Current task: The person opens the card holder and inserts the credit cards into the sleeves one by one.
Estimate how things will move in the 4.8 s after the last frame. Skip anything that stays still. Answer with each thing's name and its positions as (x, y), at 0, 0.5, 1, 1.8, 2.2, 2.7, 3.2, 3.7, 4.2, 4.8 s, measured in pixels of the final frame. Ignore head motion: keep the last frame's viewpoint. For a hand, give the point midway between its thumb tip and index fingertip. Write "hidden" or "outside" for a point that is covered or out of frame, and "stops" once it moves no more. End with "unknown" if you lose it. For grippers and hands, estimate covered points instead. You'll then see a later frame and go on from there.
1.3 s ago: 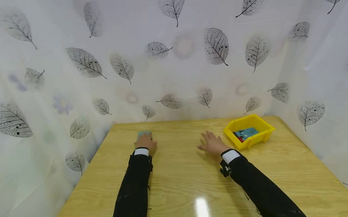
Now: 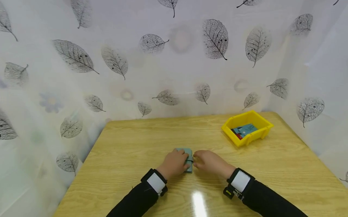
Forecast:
pale green card holder: (185, 160) (196, 171) (196, 172) (198, 168) (197, 168) (197, 167) (198, 167) (198, 167) (194, 166) (196, 169)
left hand: (188, 162) (199, 177) (200, 175) (198, 174) (198, 173) (196, 173) (197, 173) (198, 171) (204, 171) (200, 162)
right hand: (193, 161) (198, 171) (197, 169) (199, 167) (199, 166) (203, 163) (219, 166) stops

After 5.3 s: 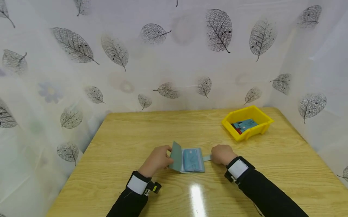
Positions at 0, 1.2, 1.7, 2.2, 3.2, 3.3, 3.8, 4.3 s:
left hand: (173, 157) (196, 156) (194, 154) (185, 151) (179, 155) (185, 152) (196, 154) (197, 153)

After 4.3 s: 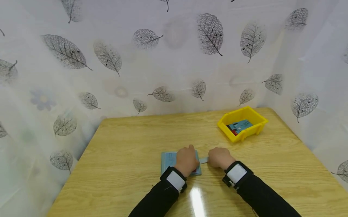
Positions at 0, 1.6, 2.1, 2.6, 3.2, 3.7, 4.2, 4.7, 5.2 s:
yellow plastic bin: (243, 124) (243, 124) (243, 124) (242, 123) (232, 123) (232, 128) stops
left hand: (193, 156) (170, 157) (171, 157) (171, 157) (172, 156) (172, 155) (172, 156) (172, 156) (170, 154)
right hand: (213, 163) (213, 163) (217, 152) (228, 131) (227, 138) (233, 138) (223, 132) (228, 132) (225, 118)

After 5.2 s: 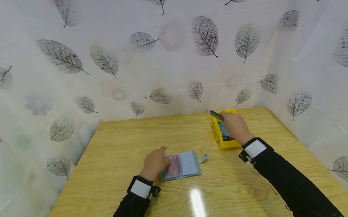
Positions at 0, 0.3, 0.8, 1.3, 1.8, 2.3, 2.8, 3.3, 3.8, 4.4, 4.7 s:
blue card with black stripe: (217, 116) (191, 135) (182, 145) (172, 160) (173, 163) (174, 163) (173, 164) (174, 163) (177, 164) (183, 162) (185, 162)
left hand: (169, 155) (180, 149) (179, 152) (169, 156) (169, 159) (170, 158) (169, 159) (170, 159) (173, 160) (176, 158) (178, 159)
right hand: (222, 118) (198, 134) (188, 148) (189, 151) (188, 168) stops

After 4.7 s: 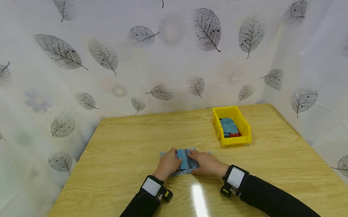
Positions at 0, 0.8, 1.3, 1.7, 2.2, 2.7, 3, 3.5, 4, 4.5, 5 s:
pale green card holder: (181, 163) (183, 160) (183, 160) (183, 160) (185, 155) (186, 155) stops
blue card with black stripe: (185, 159) (190, 157) (190, 157) (190, 157) (193, 151) (192, 151) (191, 150) (183, 151) (181, 152) stops
right hand: (189, 163) (192, 162) (194, 158) (193, 154) (193, 150) (191, 151) (188, 147) (181, 148) (179, 151) (179, 157) (187, 146)

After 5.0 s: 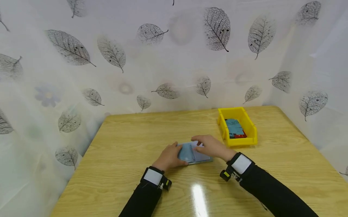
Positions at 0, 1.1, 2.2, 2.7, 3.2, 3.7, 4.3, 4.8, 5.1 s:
blue card with black stripe: hidden hidden hidden (230, 125) (230, 121) (202, 132) (197, 151) stops
right hand: (193, 145) (229, 126) (229, 128) (229, 131) (232, 121) (206, 130) (198, 145) stops

